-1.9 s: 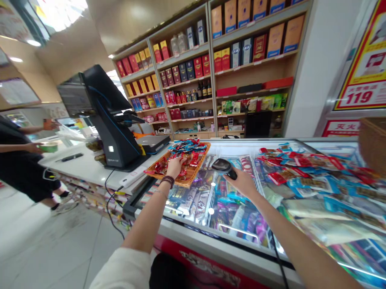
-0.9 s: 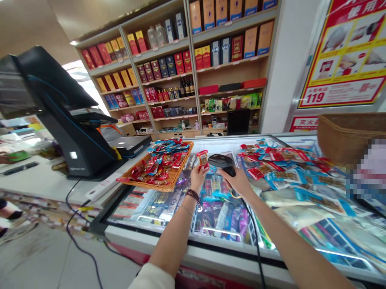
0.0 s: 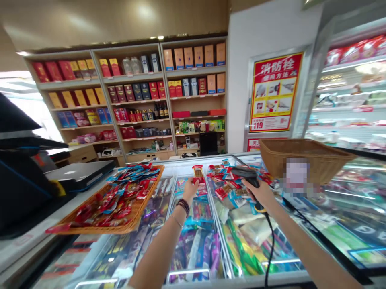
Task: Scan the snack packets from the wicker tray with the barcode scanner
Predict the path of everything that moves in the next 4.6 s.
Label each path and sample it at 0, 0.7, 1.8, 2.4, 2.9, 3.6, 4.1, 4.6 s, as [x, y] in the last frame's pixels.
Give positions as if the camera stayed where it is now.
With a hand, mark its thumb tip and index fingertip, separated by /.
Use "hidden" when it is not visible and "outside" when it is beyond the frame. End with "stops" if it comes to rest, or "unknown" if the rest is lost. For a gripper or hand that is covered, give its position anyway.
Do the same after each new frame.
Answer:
black barcode scanner: [245, 174] [240, 178] [182, 187] [185, 187] [198, 186] [195, 189] [215, 179] [282, 181]
red snack packet: hidden hidden hidden [126, 192] [178, 183] [180, 185] [183, 188] [234, 171]
left hand: [201, 179]/[199, 179] [195, 178]/[196, 173] [115, 206]/[113, 210] [135, 189]/[134, 192] [182, 189]/[179, 183] [183, 192]/[180, 186] [187, 187]/[183, 184] [233, 169]/[231, 166]
right hand: [241, 180]/[249, 189] [236, 184]/[243, 193] [176, 195]/[184, 200] [180, 194]/[187, 200] [193, 193]/[200, 201] [192, 197]/[199, 205] [211, 187]/[218, 196] [274, 186]/[283, 200]

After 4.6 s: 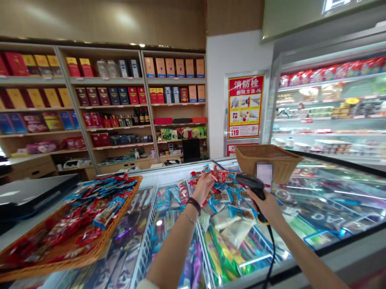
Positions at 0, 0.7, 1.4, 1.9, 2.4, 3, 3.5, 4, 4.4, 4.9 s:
black barcode scanner: [252, 183] [180, 187] [144, 208] [159, 199] [162, 202] [162, 205] [180, 193] [241, 181] [230, 184] [170, 188]
blue snack packet: hidden hidden hidden [137, 195] [141, 203] [137, 205] [147, 204] hidden hidden hidden
left hand: [212, 175]/[210, 172] [127, 193]/[127, 187] [107, 220]/[113, 216] [144, 203]/[140, 197] [151, 214]/[146, 204] [148, 213]/[143, 205] [157, 212]/[154, 205] [206, 177]/[202, 175] [194, 184]/[193, 179] [105, 209]/[105, 201]
right hand: [246, 189]/[253, 200] [176, 194]/[183, 201] [140, 219]/[148, 221] [153, 209]/[161, 215] [159, 211]/[166, 216] [160, 215]/[165, 220] [177, 200]/[184, 207] [237, 185]/[245, 194] [227, 190]/[233, 197] [165, 197]/[172, 202]

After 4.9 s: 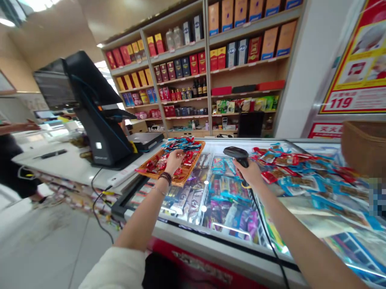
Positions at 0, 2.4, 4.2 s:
black barcode scanner: [237, 154] hidden [346, 167]
red snack packet: hidden [210, 160] [269, 156]
left hand: [184, 157]/[184, 152] [217, 168]/[214, 166] [278, 159]/[273, 157]

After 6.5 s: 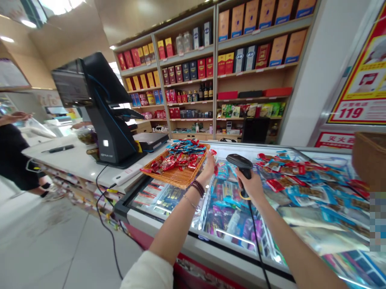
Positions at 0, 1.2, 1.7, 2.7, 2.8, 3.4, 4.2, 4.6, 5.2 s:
black barcode scanner: [241, 163] [238, 165] [230, 169] [343, 174] [383, 184] [308, 168] [230, 164] [228, 165] [224, 169]
red snack packet: [213, 161] [215, 167] [212, 165] [256, 168] hidden hidden hidden hidden hidden
left hand: [209, 150]/[215, 161] [221, 170]/[217, 168] [219, 169]/[215, 167] [263, 164]/[261, 166] [289, 159]/[288, 162] [217, 144]/[219, 151] [174, 167]/[169, 164] [180, 167]/[176, 169] unknown
right hand: [235, 169]/[239, 176] [233, 171]/[239, 180] [228, 177]/[232, 182] [331, 179]/[340, 195] [365, 189]/[376, 207] [299, 173]/[306, 186] [226, 170]/[231, 177] [224, 172]/[229, 178] [222, 176]/[226, 180]

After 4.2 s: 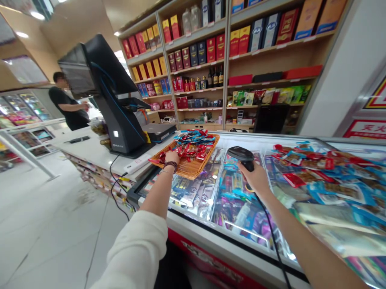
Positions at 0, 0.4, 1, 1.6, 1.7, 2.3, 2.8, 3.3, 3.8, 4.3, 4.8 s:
black barcode scanner: [242, 156] [239, 157] [235, 160] [243, 159] [249, 158] [254, 160] [254, 161] [249, 165] [245, 167] [261, 165] outside
red snack packet: hidden hidden hidden [204, 140] [214, 141] [230, 162] [234, 168] [226, 163] [219, 161] [226, 164] [292, 155]
left hand: [182, 158]/[176, 155] [187, 158]/[183, 160] unknown
right hand: [237, 162]/[242, 170] [235, 164]/[240, 171] [233, 169]/[236, 173] [239, 167]/[244, 173] [244, 166]/[249, 173] [250, 168]/[256, 175] [250, 169]/[254, 175] [247, 173]/[252, 179] [244, 176]/[248, 181] [257, 172]/[263, 181] outside

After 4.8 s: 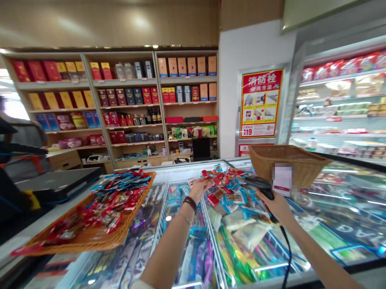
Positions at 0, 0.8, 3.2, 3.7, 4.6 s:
black barcode scanner: [259, 185] [188, 186] [185, 193] [181, 196] [243, 183]
red snack packet: hidden hidden [163, 193] [161, 197] [196, 181]
left hand: [209, 180]/[208, 178] [131, 194]/[133, 189] [164, 197]/[159, 202] [163, 200]/[153, 206] [198, 177]/[193, 180]
right hand: [256, 190]/[264, 201] [184, 193]/[191, 199] [180, 200]/[187, 206] [176, 205]/[184, 214] [237, 188]/[244, 196]

